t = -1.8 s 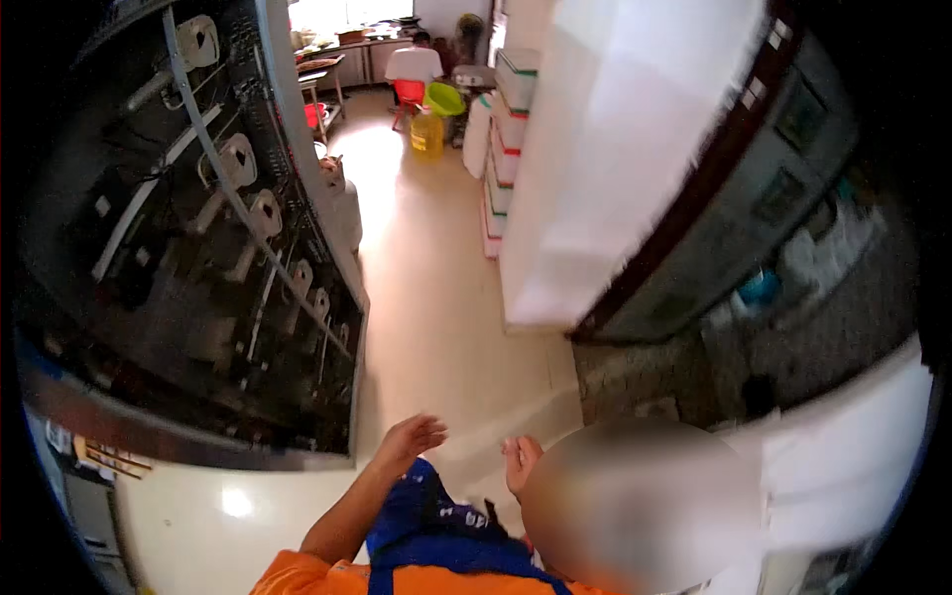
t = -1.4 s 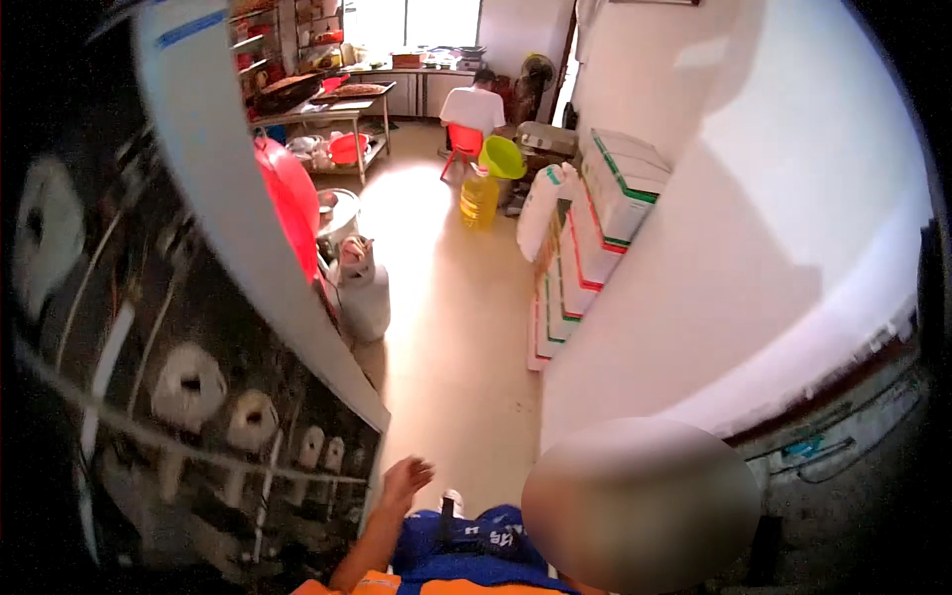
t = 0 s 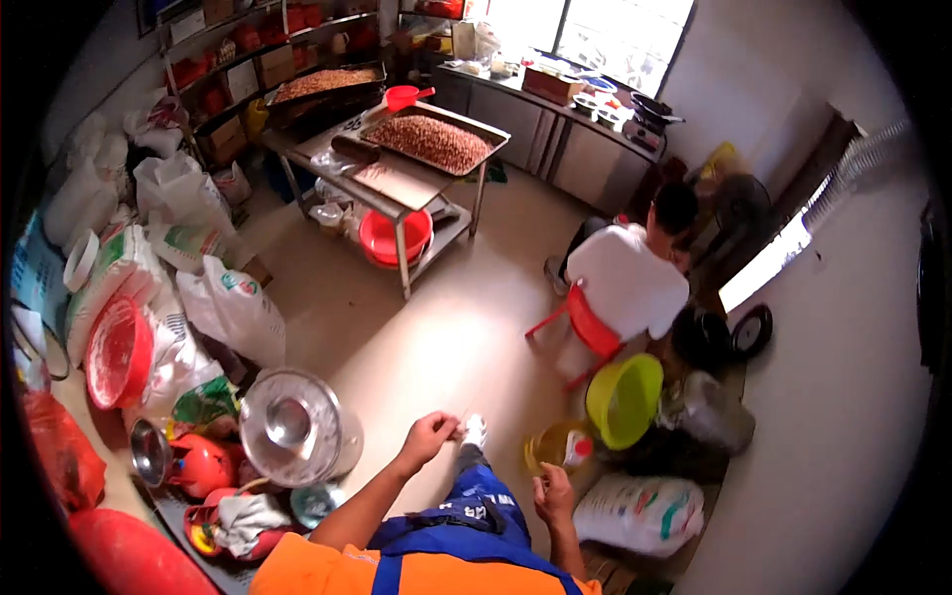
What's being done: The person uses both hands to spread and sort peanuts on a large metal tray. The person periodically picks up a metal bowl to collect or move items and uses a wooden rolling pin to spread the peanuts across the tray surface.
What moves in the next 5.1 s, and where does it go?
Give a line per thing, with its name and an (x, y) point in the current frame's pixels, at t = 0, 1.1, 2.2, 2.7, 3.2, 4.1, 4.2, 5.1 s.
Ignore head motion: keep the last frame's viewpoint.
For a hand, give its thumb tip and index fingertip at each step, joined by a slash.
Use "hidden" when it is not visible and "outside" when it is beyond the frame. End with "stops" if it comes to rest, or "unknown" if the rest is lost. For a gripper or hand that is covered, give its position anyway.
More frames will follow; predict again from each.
left hand: (452, 417)/(455, 422) (435, 150)/(419, 147) (440, 151)/(419, 154) (401, 169)/(393, 169) (420, 166)/(408, 166) (459, 177)/(437, 165) (457, 182)/(438, 173) (360, 168)/(342, 165)
right hand: (535, 476)/(541, 461) (418, 147)/(412, 130) (443, 151)/(425, 145) (411, 152)/(399, 144) (431, 152)/(418, 150) (438, 168)/(426, 161) (445, 167)/(434, 160) (422, 144)/(415, 130)

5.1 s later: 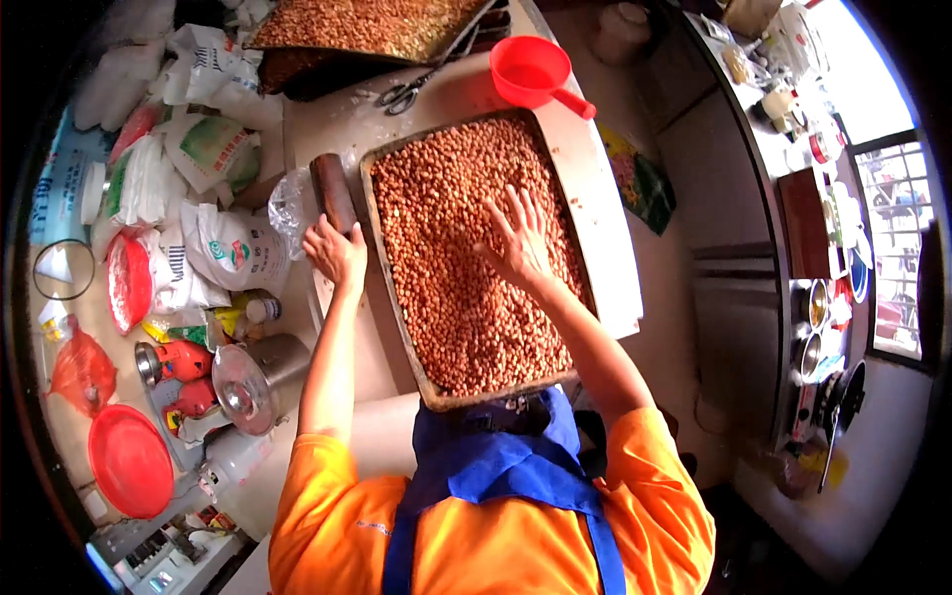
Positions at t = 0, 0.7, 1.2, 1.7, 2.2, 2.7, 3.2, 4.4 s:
left hand: (356, 226)/(323, 217) (364, 227)/(323, 213) (366, 226)/(322, 205) (463, 253)/(430, 222) (494, 331)/(477, 300) (503, 330)/(488, 290) (500, 363)/(491, 333) (299, 441)/(292, 437)
right hand: (474, 245)/(488, 197) (425, 253)/(429, 222) (452, 221)/(453, 196) (492, 242)/(496, 201) (491, 327)/(482, 296) (480, 262)/(478, 227) (498, 283)/(510, 240) (283, 339)/(290, 338)

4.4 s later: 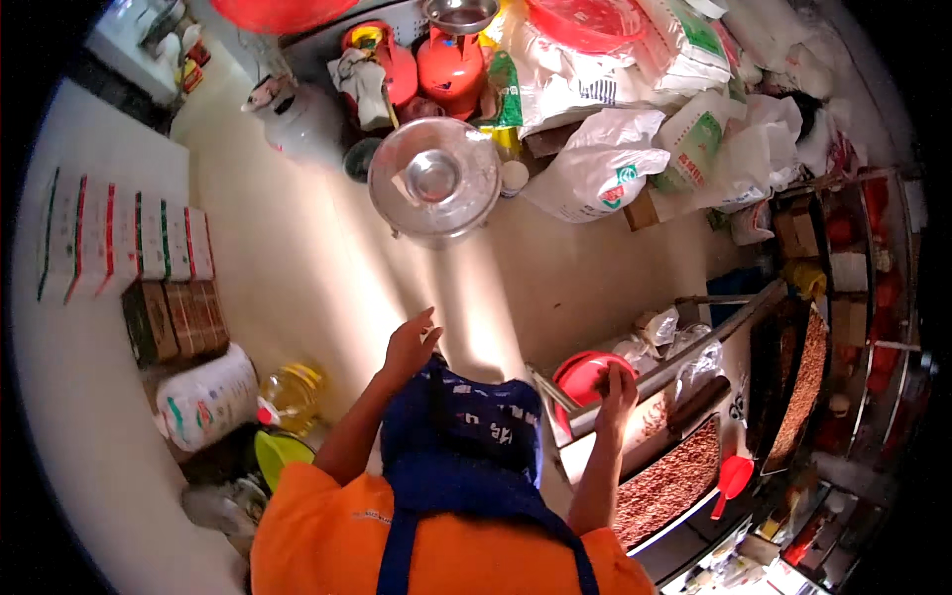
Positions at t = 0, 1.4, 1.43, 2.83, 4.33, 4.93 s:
small steel bowl: (431, 176) (616, 379) (612, 412) (648, 503) (605, 437) (552, 291)
portion of peanuts: hidden hidden hidden (644, 496) (594, 437) (556, 331)
left hand: (440, 332)/(433, 310) (377, 227)/(374, 235) (390, 217)/(387, 224) (645, 501)/(649, 496) (392, 257)/(394, 263) (426, 252)/(430, 256)
right hand: (614, 366)/(607, 364) (582, 398)/(587, 395) (581, 428)/(586, 428) (627, 509)/(636, 512) (584, 467)/(589, 459) (546, 353)/(553, 357)

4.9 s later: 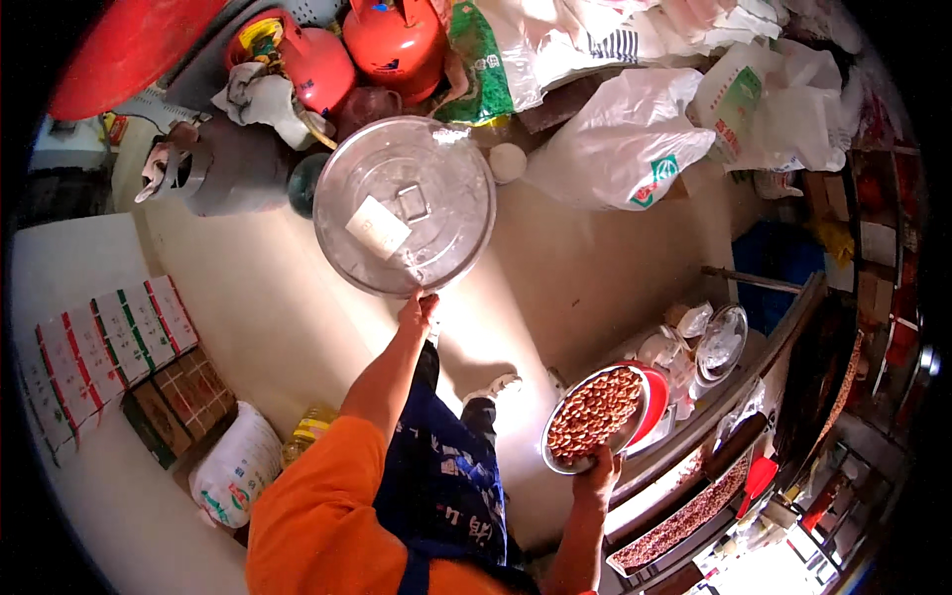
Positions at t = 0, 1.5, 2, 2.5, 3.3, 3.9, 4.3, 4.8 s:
small steel bowl: (595, 418) (474, 311) (434, 270) (518, 319) (430, 237) (433, 249) stops
portion of peanuts: (593, 414) (461, 308) hidden hidden hidden hidden hidden hidden
left hand: (418, 285)/(425, 288) (368, 274)/(379, 269) (373, 277)/(382, 268) (397, 290)/(404, 284) (351, 314)/(353, 317) (486, 366)/(485, 349) (617, 515)/(627, 505) (676, 501)/(694, 480)
right hand: (583, 445)/(591, 445) (484, 327)/(491, 310) (444, 261)/(465, 262) (512, 336)/(529, 329) (452, 297)/(463, 285) (641, 530)/(644, 542) (663, 503)/(678, 503) (701, 490)/(717, 484)

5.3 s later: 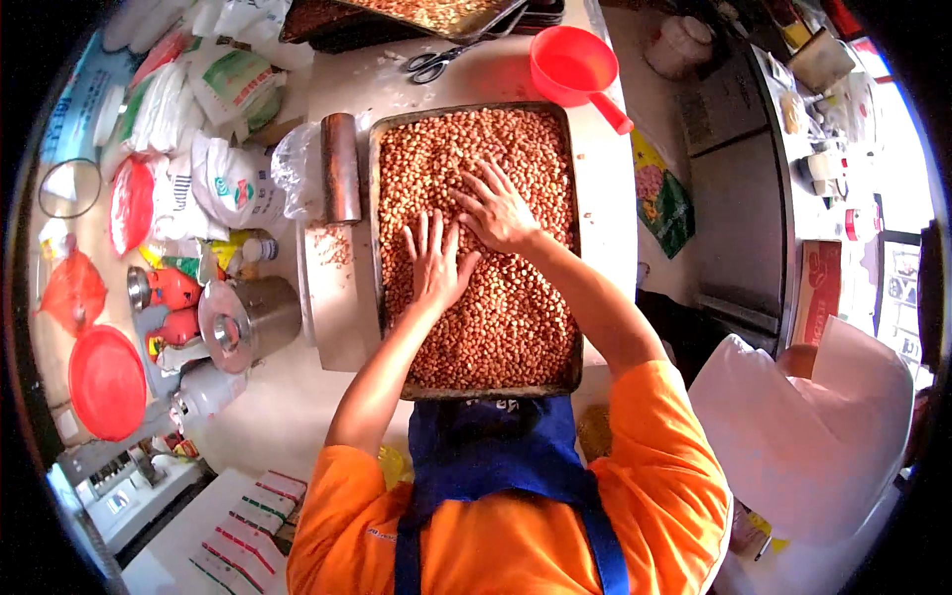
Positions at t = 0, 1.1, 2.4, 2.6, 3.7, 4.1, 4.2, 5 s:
wooden rolling pin: (341, 168) (341, 168) (452, 376) (446, 359) (453, 351) (442, 315) (441, 298) (444, 373)
left hand: (482, 251)/(456, 217) (355, 221)/(332, 208) (450, 389)/(453, 343) (439, 373)/(429, 332) (445, 362)/(431, 321) (439, 278)/(399, 232) (430, 244)/(387, 206) (454, 379)/(418, 333)
right hand: (461, 217)/(455, 189) (457, 290)/(449, 257) (503, 372)/(488, 341) (484, 362)/(473, 329) (491, 355)/(478, 318) (441, 289)/(474, 232) (442, 257)/(469, 205) (463, 375)/(475, 332)

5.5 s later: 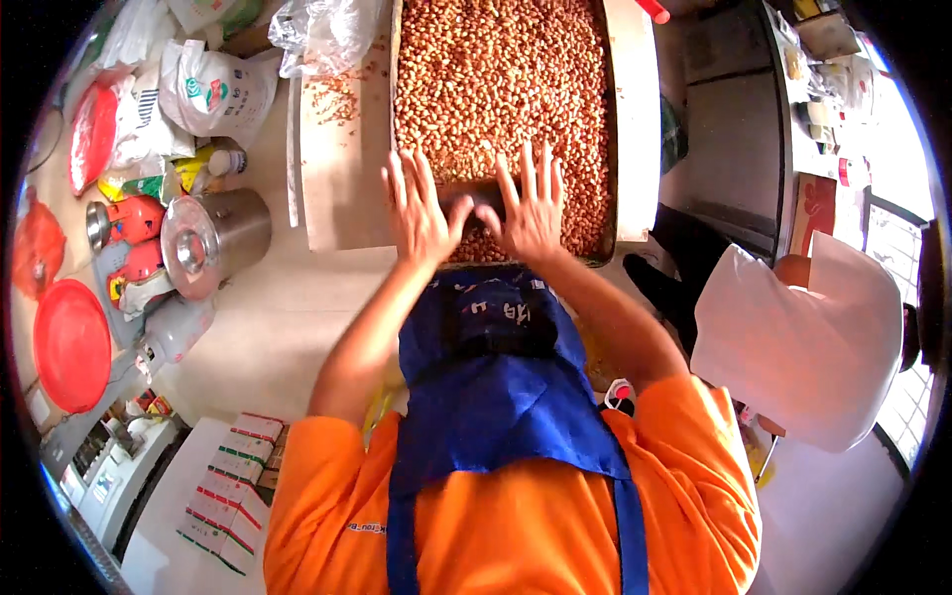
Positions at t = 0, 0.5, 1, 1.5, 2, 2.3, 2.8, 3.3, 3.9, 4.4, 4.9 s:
wooden rolling pin: (467, 202) (481, 191) (481, 187) (476, 229) (473, 203) (482, 181) (490, 165) (485, 166) (471, 231) (468, 172) (472, 234)
left hand: (471, 193)/(415, 147) (456, 207)/(433, 171) (401, 228)/(388, 213) (475, 237)/(442, 195) (477, 209)/(449, 154) (458, 190)/(457, 152) (460, 173)/(463, 140) (459, 177)/(461, 141) (457, 256)/(456, 205) (464, 140)/(416, 91) (461, 256)/(445, 203)
right hand: (478, 203)/(501, 150) (517, 219)/(529, 171) (520, 217)/(522, 170) (486, 235)/(505, 185) (487, 193)/(509, 153) (515, 219)/(506, 196) (460, 253)/(435, 240) (448, 240)/(437, 226) (497, 247)/(504, 201) (470, 142)/(496, 96) (501, 250)/(498, 199)

